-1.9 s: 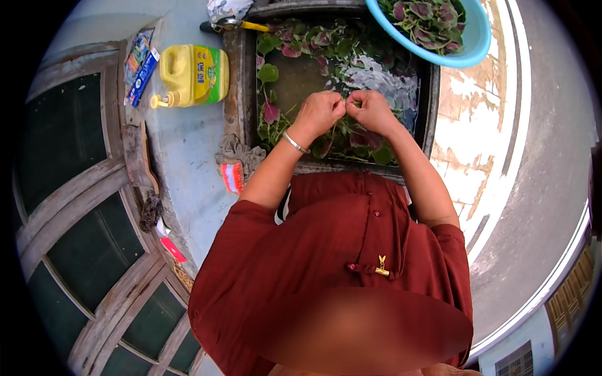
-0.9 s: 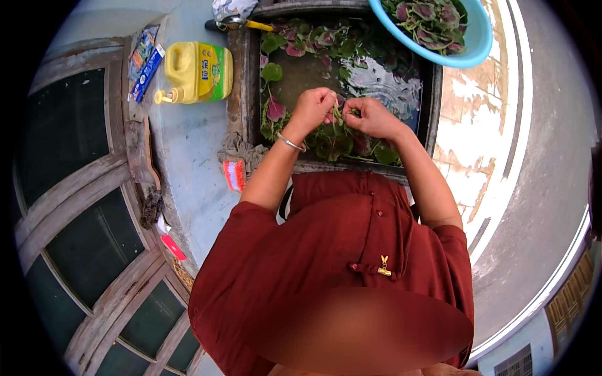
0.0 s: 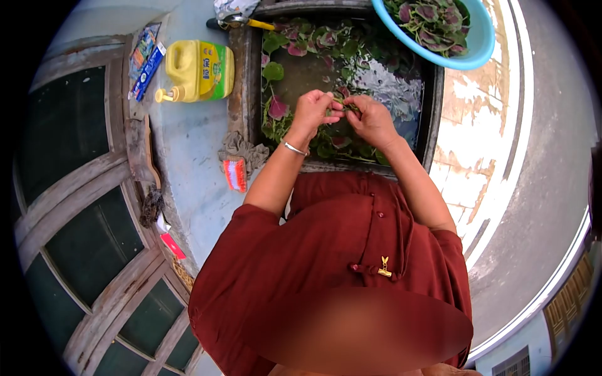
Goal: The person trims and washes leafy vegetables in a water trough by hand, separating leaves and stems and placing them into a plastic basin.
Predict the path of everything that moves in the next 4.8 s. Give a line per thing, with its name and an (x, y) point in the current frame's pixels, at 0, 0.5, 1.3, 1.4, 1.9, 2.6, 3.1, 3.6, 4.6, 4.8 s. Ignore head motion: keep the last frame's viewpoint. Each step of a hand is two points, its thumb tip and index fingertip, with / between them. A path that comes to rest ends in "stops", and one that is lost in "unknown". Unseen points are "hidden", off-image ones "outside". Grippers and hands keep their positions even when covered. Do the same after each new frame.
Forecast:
leafy amaranth stalk: (340, 102) (345, 102) (345, 97) (345, 96) (343, 104) (348, 111) (343, 97) (352, 99) (355, 95) (351, 104)
bunch of green and purple amaranth leaves: (361, 130) (367, 122) (394, 125) (394, 121) (369, 122) (368, 127) (388, 114) (375, 114) (381, 113) (391, 108)
left hand: (332, 93)/(333, 100) (336, 103)/(339, 106) (320, 102)/(328, 108) (320, 103)/(328, 109) (326, 107)/(332, 108) (339, 114)/(339, 112) (332, 105)/(335, 111) (343, 108)/(346, 114) (350, 106)/(352, 114) (344, 110)/(346, 118)
right hand: (347, 112)/(348, 102) (353, 109)/(358, 106) (395, 90)/(394, 90) (389, 92)/(387, 89) (359, 106)/(358, 101) (357, 115)/(359, 108) (390, 88)/(389, 91) (360, 103)/(363, 95) (384, 89)/(385, 92) (395, 87)/(391, 89)

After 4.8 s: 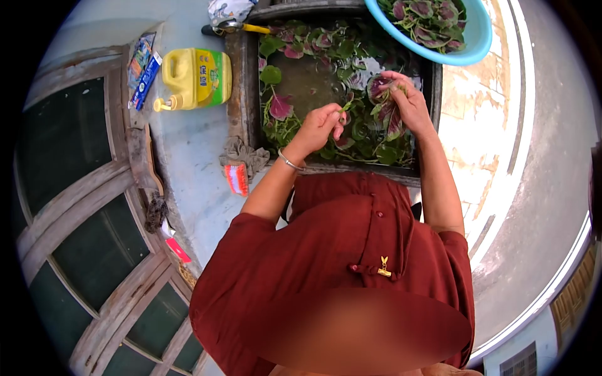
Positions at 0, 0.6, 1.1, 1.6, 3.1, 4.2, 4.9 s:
leafy amaranth stalk: (347, 105) (351, 121) (310, 117) hidden hidden hidden hidden
bunch of green and purple amaranth leaves: (388, 108) (375, 141) (401, 146) (411, 156) (399, 152) (395, 149) (391, 139)
green amaranth sprig: hidden hidden hidden hidden (355, 130) (352, 106) (384, 126)
left hand: (340, 112)/(343, 120) (345, 125)/(346, 135) (315, 129)/(313, 128) (274, 93)/(271, 89) (312, 121)/(312, 110) (341, 109)/(342, 106) (354, 128)/(358, 121)
right hand: (391, 87)/(387, 89) (360, 124)/(359, 120) (408, 114)/(405, 127) (421, 121)/(415, 129) (404, 119)/(401, 127) (390, 122)/(386, 125) (398, 108)/(397, 113)

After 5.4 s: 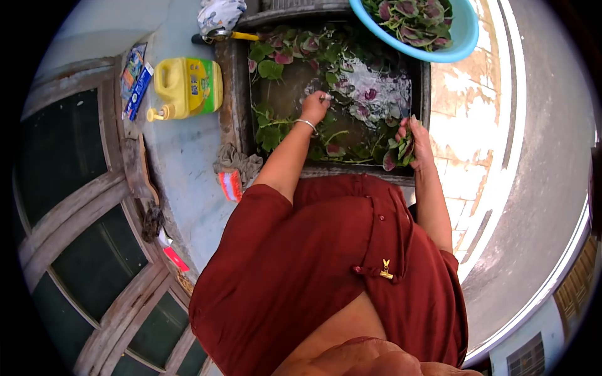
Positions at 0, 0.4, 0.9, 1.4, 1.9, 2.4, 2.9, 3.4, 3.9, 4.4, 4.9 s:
bunch of green and purple amaranth leaves: (400, 150) (375, 145) (382, 143) (410, 141) (385, 138) (382, 132) (399, 133) (390, 136) (386, 137) (387, 138) (371, 136)
purple and green amaranth sprig: hidden hidden (370, 92) (366, 97) (355, 112) (362, 120) hidden hidden hidden hidden hidden
purple amaranth leaf with green edge: hidden hidden hidden hidden hidden hidden (340, 143) (340, 143) (340, 143) (339, 143) (371, 135)
left hand: (328, 105)/(325, 95) (319, 105)/(319, 101) (358, 130)/(363, 125) (361, 117)/(363, 108) (337, 124)/(343, 117) (338, 121)/(344, 118) (327, 115)/(330, 109) (311, 105)/(305, 96) (323, 109)/(325, 103) (348, 123)/(347, 122) (367, 115)/(369, 105)
right hand: (411, 118)/(404, 124) (367, 120)/(361, 121) (386, 121)/(382, 122) (425, 120)/(421, 121) (379, 114)/(376, 107) (380, 104)/(377, 109) (414, 108)/(408, 113) (396, 114)/(391, 117) (390, 117)/(385, 119) (388, 118)/(384, 120) (374, 107)/(367, 109)

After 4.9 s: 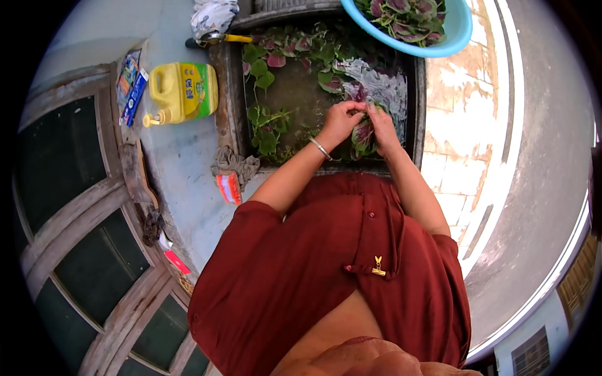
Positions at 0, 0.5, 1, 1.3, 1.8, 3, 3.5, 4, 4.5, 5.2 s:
bunch of green and purple amaranth leaves: (366, 133) (395, 133) (400, 138) (380, 128) (388, 133) (373, 134) (373, 132) (382, 128) (368, 122) (378, 129)
dark purple amaranth sprig: (357, 93) (357, 93) (362, 105) (359, 107) (371, 125) hidden hidden hidden hidden hidden
small green amaranth sprig: hidden hidden hidden hidden (345, 109) (338, 105) (352, 107) (341, 98) (355, 93) (355, 101)
left hand: (362, 113)/(363, 103) (359, 113)/(363, 98) (354, 96)/(358, 93) (347, 102)/(352, 98) (342, 111)/(338, 103) (342, 121)/(343, 113) (347, 108)/(348, 102) (327, 92)/(329, 94) (346, 101)/(346, 102) (341, 101)/(341, 101)
right hand: (367, 105)/(361, 107) (403, 111)/(396, 114) (404, 113)/(399, 111) (370, 103)/(371, 92) (398, 108)/(392, 118) (355, 108)/(356, 106) (355, 112)/(358, 111) (375, 98)/(373, 101) (357, 103)/(361, 101) (371, 99)/(373, 98)

